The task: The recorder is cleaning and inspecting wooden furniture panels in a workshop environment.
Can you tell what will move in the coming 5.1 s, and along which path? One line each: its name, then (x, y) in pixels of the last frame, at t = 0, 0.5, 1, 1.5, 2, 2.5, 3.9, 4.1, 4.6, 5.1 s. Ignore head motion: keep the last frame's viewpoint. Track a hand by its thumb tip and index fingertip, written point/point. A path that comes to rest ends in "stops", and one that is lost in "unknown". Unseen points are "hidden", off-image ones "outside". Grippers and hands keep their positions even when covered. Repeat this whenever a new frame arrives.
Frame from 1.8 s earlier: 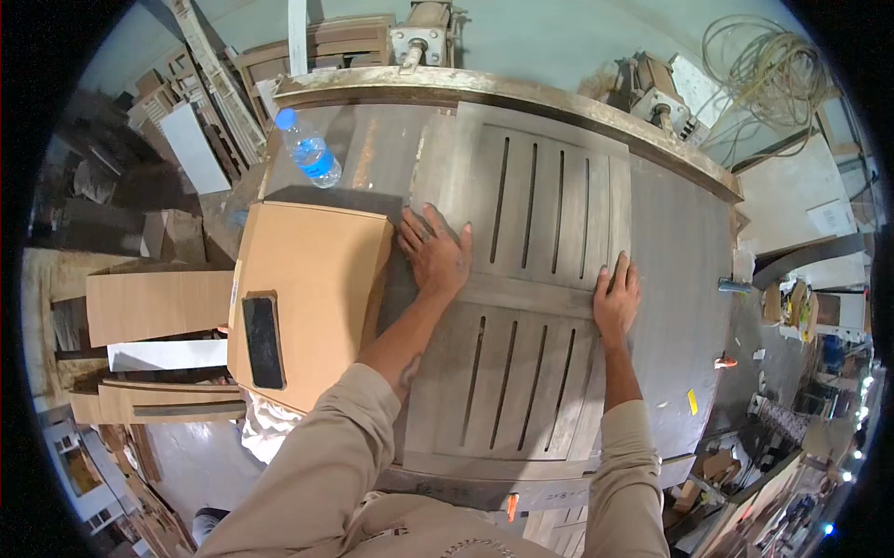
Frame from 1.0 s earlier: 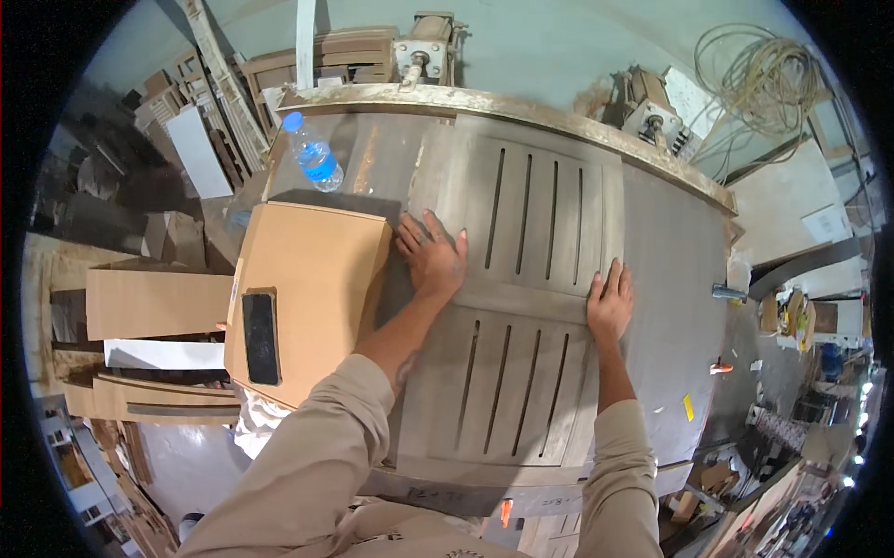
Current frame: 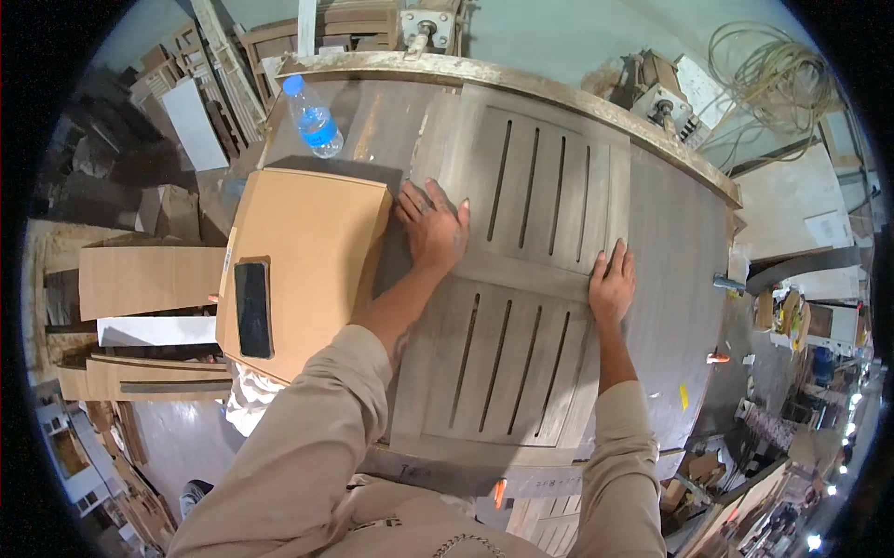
white cloth rag: (251, 399) (251, 399) (251, 399) (276, 431) (500, 242) (490, 208) (479, 240) (553, 330) (340, 446) (269, 400)
left hand: (463, 206)/(426, 183) (468, 197)/(427, 174) (467, 200)/(428, 178) (458, 204)/(417, 183) (462, 216)/(426, 182) (467, 227)/(430, 181) (443, 207)/(414, 184) (473, 251)/(451, 218) (315, 464)/(306, 439) (346, 419)/(326, 401)
right hand: (604, 257)/(622, 242) (607, 252)/(624, 239) (393, 454)/(389, 445) (381, 483)/(366, 462) (504, 173)/(508, 162) (489, 144)/(490, 143) (484, 185)/(482, 181) (581, 326)/(578, 307) (477, 453)/(476, 444) (591, 447)/(598, 437)

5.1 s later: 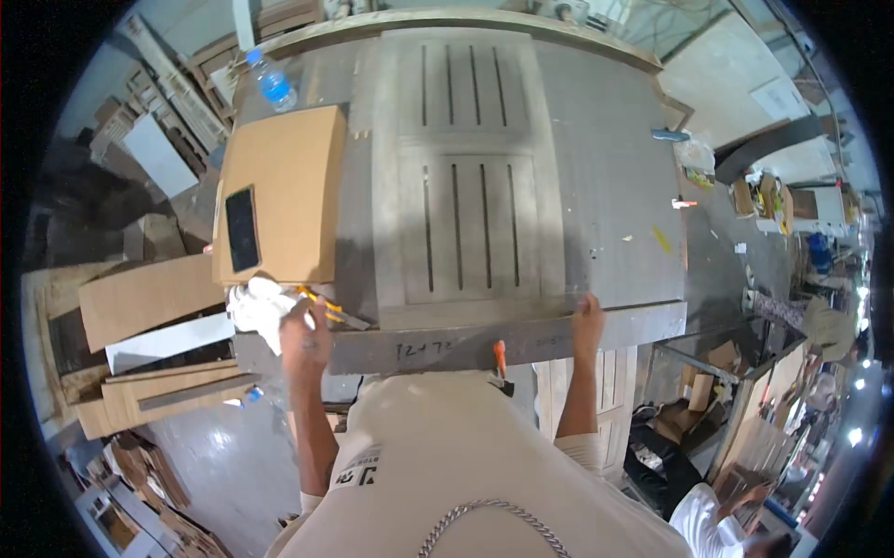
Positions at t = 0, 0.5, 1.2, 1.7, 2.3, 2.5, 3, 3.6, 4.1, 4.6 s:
grey slotted wooden door panel: (465, 144) (463, 145) (455, 154) (421, 236) (633, 534) outside (403, 551) (388, 500) (387, 482) (412, 503)
left hand: (331, 303)/(314, 300) (378, 276)/(371, 283) (371, 414)/(354, 402) (425, 255)/(438, 256) (487, 296)/(505, 322) (588, 395)/(600, 391) (441, 527)/(446, 502) (419, 478)/(417, 455) (416, 457)/(421, 439) (450, 355)/(451, 347)
right hand: (581, 300)/(587, 291) (546, 298)/(571, 283) (439, 365)/(447, 356) (508, 434)/(542, 378) outside outside (343, 532)/(338, 517) (338, 483)/(333, 472) (345, 459)/(338, 453) (406, 451)/(407, 446)

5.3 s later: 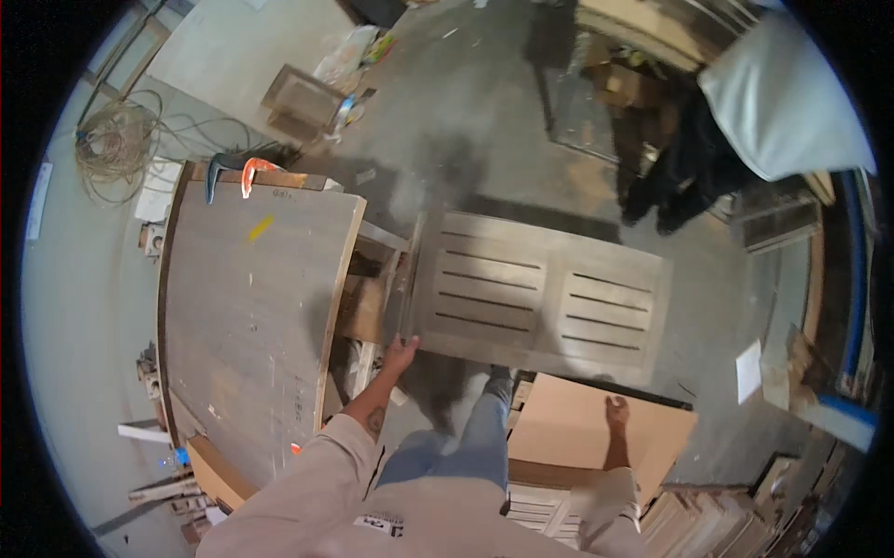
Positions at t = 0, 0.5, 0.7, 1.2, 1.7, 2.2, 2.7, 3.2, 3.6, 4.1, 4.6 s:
grey slotted wooden door panel: (542, 296) (549, 308) (546, 307) (580, 351) (452, 296) (269, 318) (215, 356) (225, 341) (229, 335) (232, 337) (236, 345)
small dark scraper: hidden (656, 364) (654, 364) hidden hidden hidden hidden hidden (286, 309) (289, 331) (244, 310)
left hand: (421, 336)/(401, 331) (430, 320)/(405, 330) (424, 327)/(402, 333) (408, 330)/(401, 329) (271, 430)/(275, 414) (257, 421)/(259, 407) (255, 435)/(260, 428) (284, 465)/(281, 459) (254, 432)/(243, 433) (262, 439)/(251, 438) (241, 426)/(230, 428)
right hand: (606, 400)/(617, 400) (651, 355)/(657, 361) (656, 355)/(657, 369) (669, 379)/(669, 391) (531, 327)/(539, 323) (371, 421)/(382, 401) (284, 449)/(299, 445) (283, 403)/(288, 398) (283, 328)/(282, 293) (289, 346)/(284, 316) (244, 323)/(241, 297)

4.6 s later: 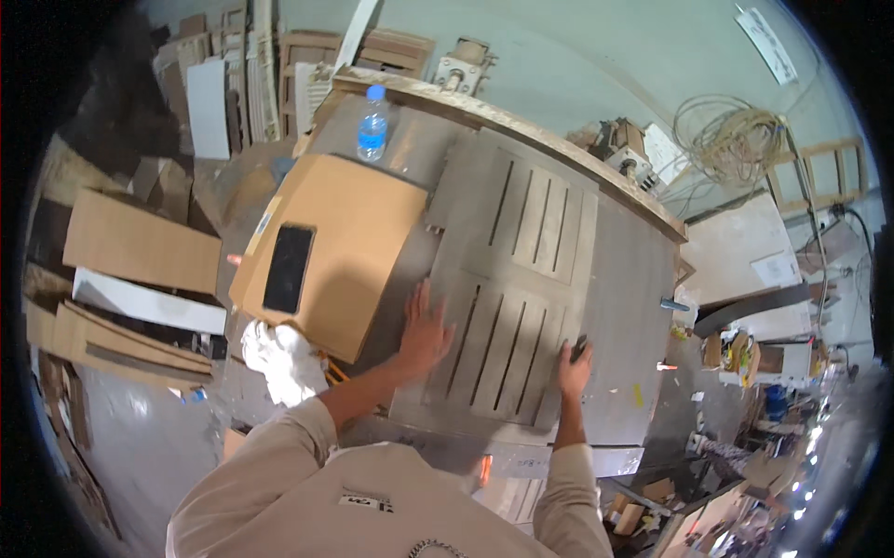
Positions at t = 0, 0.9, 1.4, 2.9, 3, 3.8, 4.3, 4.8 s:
small dark scraper: (578, 349) (577, 299) (578, 300) hidden hidden hidden hidden hidden
left hand: (452, 324)/(440, 292) (474, 207)/(446, 180) (474, 209)/(448, 183) (471, 210)/(446, 187) (471, 210)/(447, 187) (471, 208)/(447, 185) (468, 209)/(445, 184) (445, 266)/(427, 242)
right hand: (567, 346)/(588, 342) (566, 292)/(588, 286) (569, 294)/(589, 288) (571, 271)/(588, 260) stops

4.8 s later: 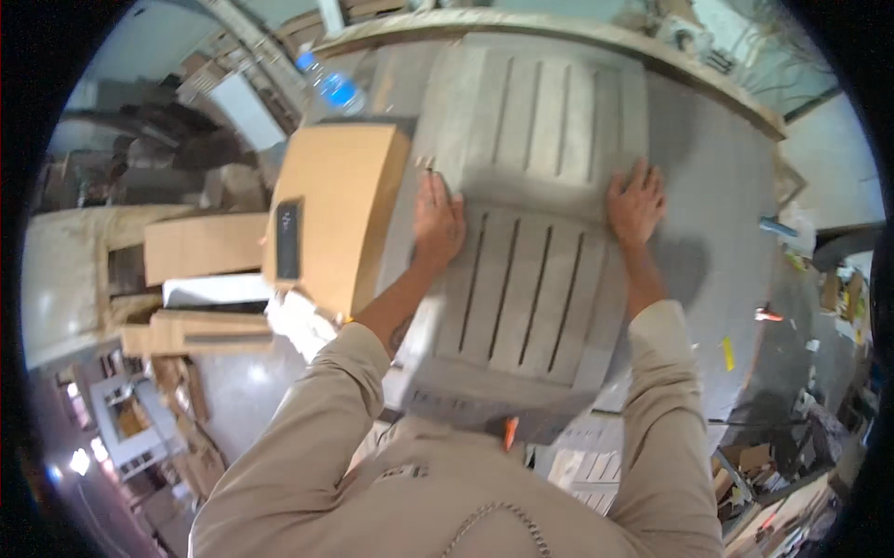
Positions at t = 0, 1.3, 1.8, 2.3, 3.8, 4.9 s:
grey slotted wooden door panel: (535, 198) (488, 228) (583, 307) (607, 313) outside (386, 489)
left hand: (455, 198)/(429, 176) (311, 406)/(294, 400) (425, 511)/(418, 485) (456, 359)/(458, 370) (556, 536)/(570, 528) (429, 488)/(439, 470)
right hand: (618, 176)/(643, 162) (506, 393)/(523, 377) (546, 453)/(538, 450) outside/(602, 505) outside (343, 451)/(347, 440)

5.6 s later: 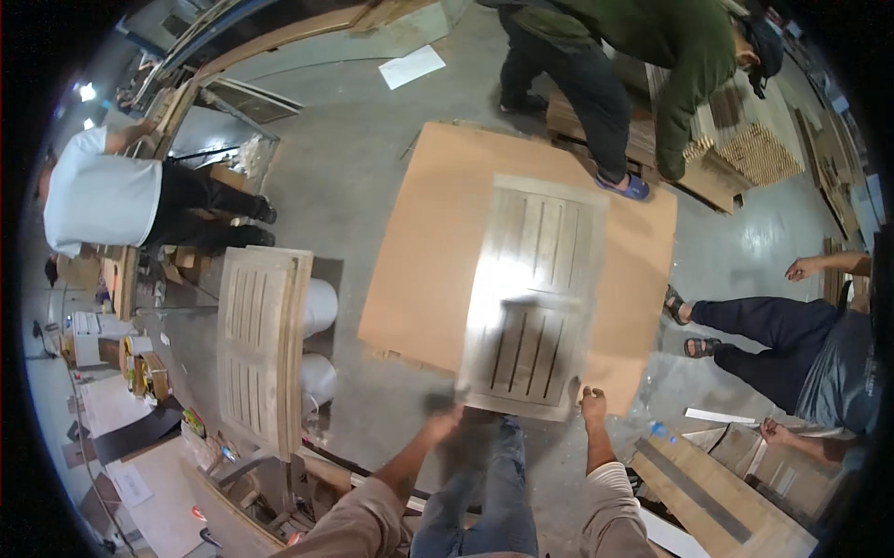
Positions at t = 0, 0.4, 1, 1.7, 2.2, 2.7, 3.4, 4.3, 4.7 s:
grey slotted wooden door panel: (534, 297) (520, 310) (490, 302) (490, 302) hidden hidden hidden hidden hidden
grey slotted wooden door panel: (257, 349) (257, 349) (257, 349) (250, 348) (235, 358) (178, 405) (251, 552) outside outside
small dark scraper: hidden hidden hidden (319, 238) (312, 198) hidden hidden hidden hidden
left hand: (458, 405)/(461, 411) (394, 499)/(402, 504) (345, 475)/(358, 478) (292, 430)/(306, 449) (268, 442)/(288, 452) (215, 521)/(224, 502) outside outside outside
right hand: (586, 387)/(592, 389) (503, 416)/(501, 420) (408, 372)/(412, 370) (308, 246)/(324, 230) (302, 214)/(323, 208) (239, 297)/(251, 287) (219, 421)/(231, 412) outside outside

